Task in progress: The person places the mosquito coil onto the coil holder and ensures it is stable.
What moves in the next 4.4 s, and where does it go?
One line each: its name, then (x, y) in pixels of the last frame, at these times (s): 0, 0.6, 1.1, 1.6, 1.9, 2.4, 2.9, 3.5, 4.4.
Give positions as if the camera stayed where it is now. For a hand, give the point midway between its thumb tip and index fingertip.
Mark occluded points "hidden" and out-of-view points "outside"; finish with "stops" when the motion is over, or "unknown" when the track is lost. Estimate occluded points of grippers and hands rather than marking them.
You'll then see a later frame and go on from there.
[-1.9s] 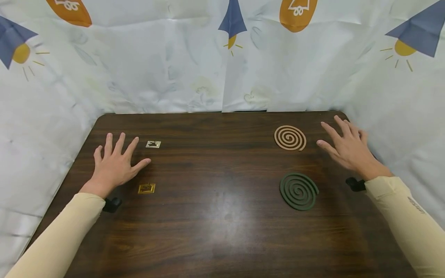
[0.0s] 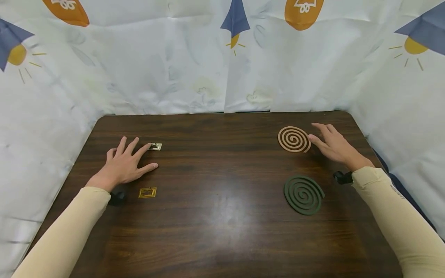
right hand: (306, 130) (300, 131) stops

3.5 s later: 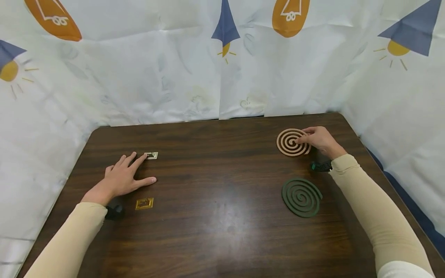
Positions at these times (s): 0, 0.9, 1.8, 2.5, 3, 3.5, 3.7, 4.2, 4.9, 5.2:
tan mosquito coil: (293, 142) (292, 141) (293, 140) (291, 138) (286, 137) (282, 135) (279, 134) (272, 133) (261, 134) (257, 134)
right hand: (293, 135) (290, 134) (288, 134) (285, 134) (280, 130) (275, 130) (273, 129) (266, 126) (256, 128) (251, 129)

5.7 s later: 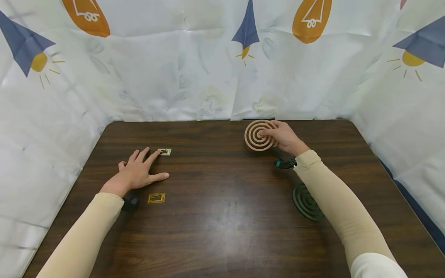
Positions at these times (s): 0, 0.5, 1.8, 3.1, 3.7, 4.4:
tan mosquito coil: (261, 135) (252, 136) (226, 136) (209, 137) (202, 138) (193, 140)
right hand: (254, 128) (244, 131) (218, 128) (200, 131) (195, 134) (185, 136)

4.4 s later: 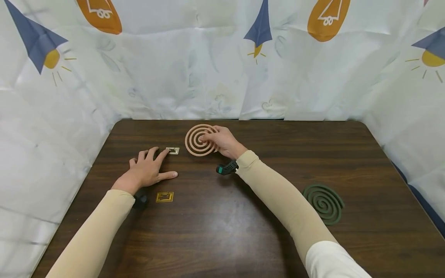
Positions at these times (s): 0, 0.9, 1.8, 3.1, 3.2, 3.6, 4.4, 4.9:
tan mosquito coil: (202, 140) (189, 142) (184, 144) (177, 147) stops
right hand: (194, 135) (181, 137) (176, 139) (168, 143) stops

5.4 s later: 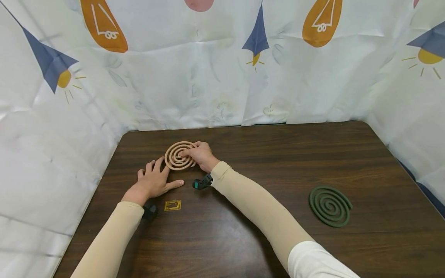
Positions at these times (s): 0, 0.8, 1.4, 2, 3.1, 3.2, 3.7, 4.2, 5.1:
right hand: (175, 152) (175, 150) (178, 147) (183, 146) (201, 145) (203, 145) (209, 143) (222, 139) (250, 139)

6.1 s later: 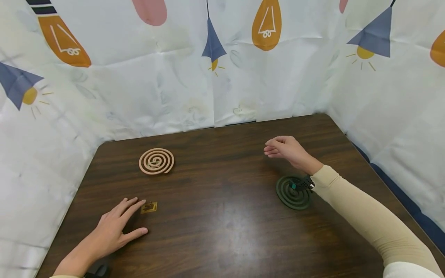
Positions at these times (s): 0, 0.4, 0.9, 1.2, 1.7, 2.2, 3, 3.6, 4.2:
right hand: (261, 144) (276, 145) (289, 150) (293, 155) (294, 168) (291, 175) (288, 180) stops

